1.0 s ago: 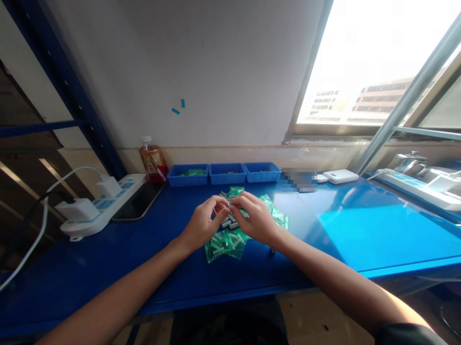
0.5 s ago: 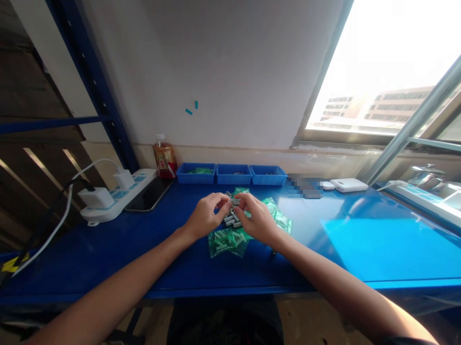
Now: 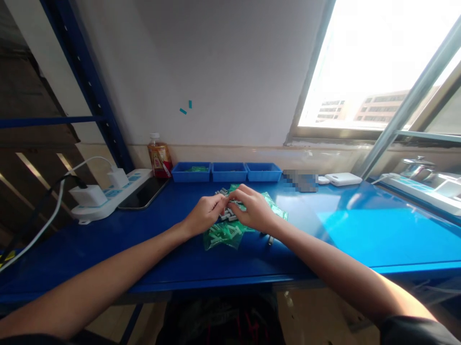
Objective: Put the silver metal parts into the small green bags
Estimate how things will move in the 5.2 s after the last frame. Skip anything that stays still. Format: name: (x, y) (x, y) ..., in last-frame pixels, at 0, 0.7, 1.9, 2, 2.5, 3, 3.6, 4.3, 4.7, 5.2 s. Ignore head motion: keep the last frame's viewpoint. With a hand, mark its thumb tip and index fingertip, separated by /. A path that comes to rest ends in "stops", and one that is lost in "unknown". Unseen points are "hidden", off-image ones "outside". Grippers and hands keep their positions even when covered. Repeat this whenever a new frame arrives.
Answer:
left hand: (228, 201)/(225, 213) (227, 202)/(228, 197) (230, 204)/(230, 195) (229, 202)/(228, 198) (227, 198)/(224, 211) (217, 196)/(223, 195) (211, 205)/(213, 204) (221, 195)/(217, 205) (221, 198)/(224, 196) (222, 202)/(222, 199)
right hand: (231, 204)/(229, 203) (231, 196)/(235, 206) (230, 197)/(231, 201) (230, 197)/(230, 200) (229, 203)/(227, 200) (257, 166)/(261, 163) (230, 191)/(232, 189) (222, 204)/(222, 199) (224, 197)/(226, 199) (224, 197)/(227, 200)

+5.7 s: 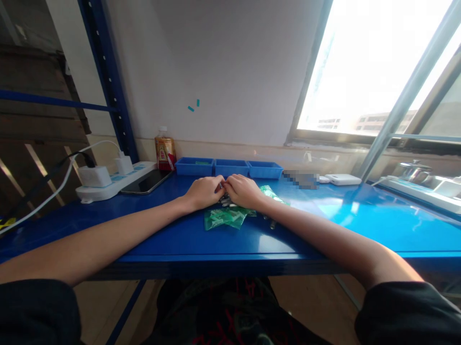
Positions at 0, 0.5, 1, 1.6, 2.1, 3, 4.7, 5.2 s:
left hand: (224, 189)/(223, 188) (225, 180)/(219, 191) (223, 183)/(227, 176) (222, 177)/(220, 183) (224, 179)/(224, 179) (212, 195)/(214, 194) (213, 180)/(214, 172) (217, 179)/(220, 166)
right hand: (225, 184)/(227, 187) (227, 185)/(225, 183) (228, 182)/(226, 185) (226, 183)/(225, 178) (228, 179)/(228, 182) (225, 188)/(222, 188) unknown

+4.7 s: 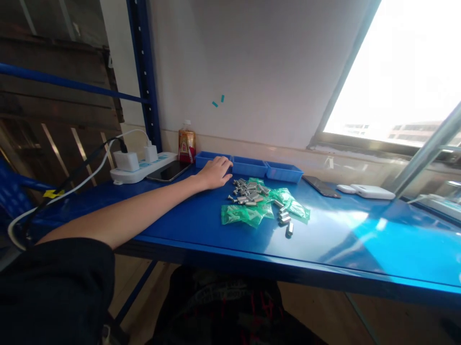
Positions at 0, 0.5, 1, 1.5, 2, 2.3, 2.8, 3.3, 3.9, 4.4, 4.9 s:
blue plastic bin: (284, 172) (284, 172) (282, 173) (293, 176) (293, 178) (295, 179) stops
left hand: (232, 176)/(233, 167) (234, 175)/(238, 162) (235, 168)/(237, 163) (234, 174)/(237, 169) (234, 175)/(238, 167) (231, 172)/(234, 170) (232, 178)/(236, 178) (235, 180)/(239, 179) (246, 176)/(244, 176) (250, 168)/(246, 179) (252, 176)/(249, 177)

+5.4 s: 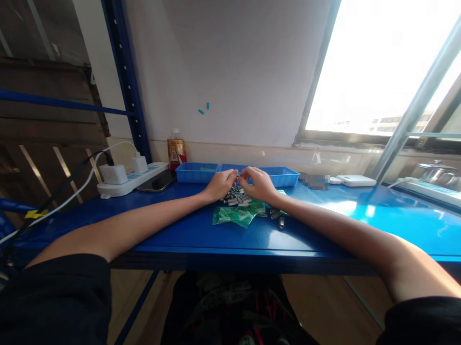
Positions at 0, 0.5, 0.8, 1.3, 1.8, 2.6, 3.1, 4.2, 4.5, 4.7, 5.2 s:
left hand: (236, 171)/(236, 182) (225, 186)/(231, 186) (223, 189)/(231, 189) (232, 182)/(230, 181) (243, 175)/(244, 178) (240, 174)/(241, 176) (239, 179)/(239, 178) (232, 188)/(235, 188) (235, 184)/(237, 184) (240, 174)/(240, 176) (242, 175)/(237, 187)
right hand: (241, 178)/(243, 178) (271, 167)/(273, 162) (262, 170)/(264, 165) (255, 173)/(254, 171) (242, 182)/(240, 177) (244, 176)/(246, 182) (242, 176)/(243, 180) (272, 166)/(274, 168) (261, 171)/(263, 171) (243, 183)/(245, 176) (243, 182)/(244, 182)

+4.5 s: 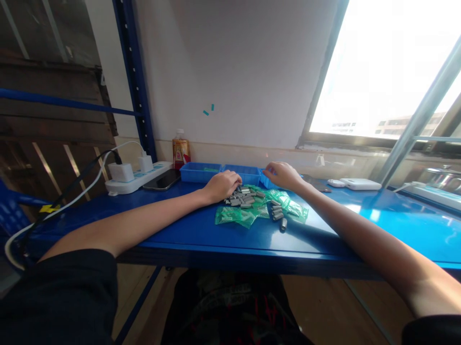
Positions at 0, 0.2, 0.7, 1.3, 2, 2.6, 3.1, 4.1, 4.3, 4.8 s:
left hand: (237, 184)/(239, 185) (242, 175)/(242, 177) (244, 176)/(239, 188) (246, 181)/(243, 186) (243, 183)/(241, 187) (242, 185)/(240, 184) (242, 182)/(240, 183) (242, 187)/(241, 189) (241, 188)/(241, 190) (235, 187)/(238, 189)
right hand: (263, 172)/(265, 172) (245, 184)/(247, 177) (245, 183)/(246, 183) (247, 181)/(246, 182) (246, 182)/(245, 182) (246, 183)/(243, 179) (246, 184)/(247, 186) (266, 167)/(265, 168) (276, 170)/(277, 167) (247, 188)/(245, 185)

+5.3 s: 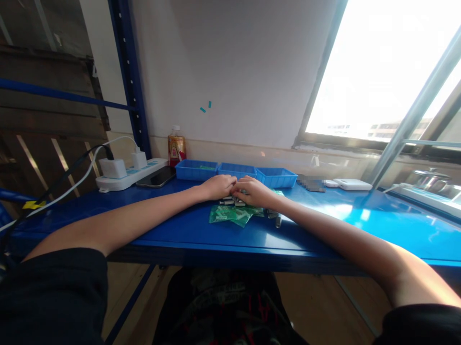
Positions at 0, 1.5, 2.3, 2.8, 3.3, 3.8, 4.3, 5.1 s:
right hand: (235, 195)/(231, 196) (246, 182)/(240, 182) (249, 182)/(242, 181) (243, 184)/(242, 180) stops

